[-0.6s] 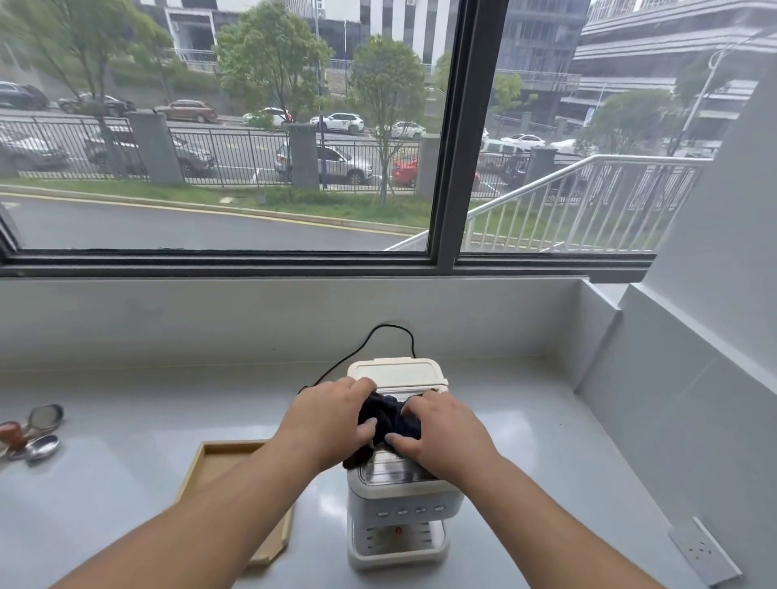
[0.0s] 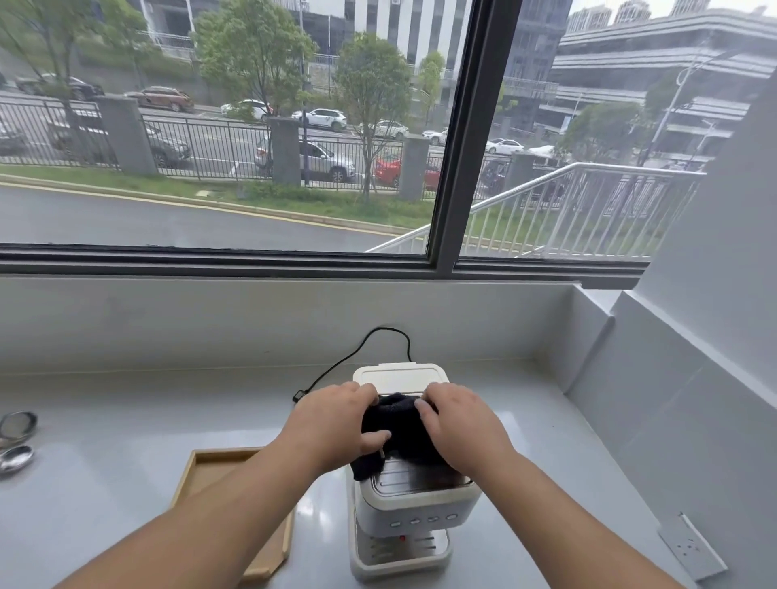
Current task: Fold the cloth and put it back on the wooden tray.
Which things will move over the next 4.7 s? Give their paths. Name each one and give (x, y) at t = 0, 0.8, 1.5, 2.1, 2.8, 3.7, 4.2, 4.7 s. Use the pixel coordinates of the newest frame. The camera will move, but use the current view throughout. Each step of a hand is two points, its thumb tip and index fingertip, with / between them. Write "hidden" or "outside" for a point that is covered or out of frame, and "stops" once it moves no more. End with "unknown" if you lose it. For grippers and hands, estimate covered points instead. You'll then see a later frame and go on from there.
dark navy cloth: (398, 429) (387, 365) (299, 383) (275, 363) (258, 331) (290, 339) (313, 331) (313, 335)
left hand: (388, 431)/(372, 405) (368, 375)/(365, 312) (294, 309)/(298, 313) (261, 344)/(250, 347) (239, 273)/(267, 278) (238, 326)/(233, 327) (235, 325)/(250, 319) (218, 330)/(240, 325)
right hand: (420, 400)/(428, 413) (394, 288)/(400, 318) (341, 364)/(341, 314) (325, 297)/(323, 314) (331, 312)/(285, 379) (329, 300)/(324, 271) (363, 305)/(354, 276) (363, 306)/(351, 278)

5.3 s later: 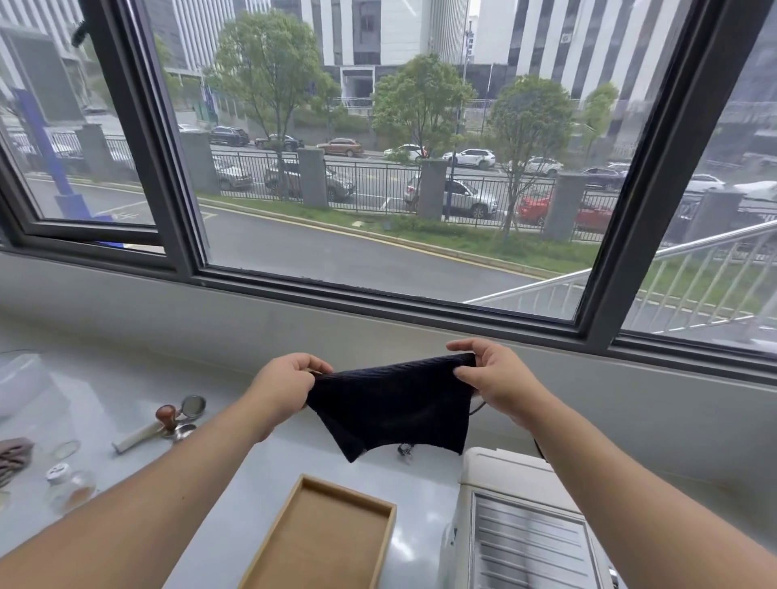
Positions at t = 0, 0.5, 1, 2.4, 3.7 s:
dark navy cloth: (396, 404) (362, 395) (339, 407) (327, 457) (321, 539)
left hand: (298, 385)/(328, 378) (314, 375)/(302, 380) (295, 366)/(283, 371) (310, 446)/(313, 431) (301, 519)/(300, 509)
right hand: (459, 373)/(446, 351) (427, 363)/(415, 360) (393, 371)/(392, 373) (350, 448)/(352, 427) (346, 531)/(362, 494)

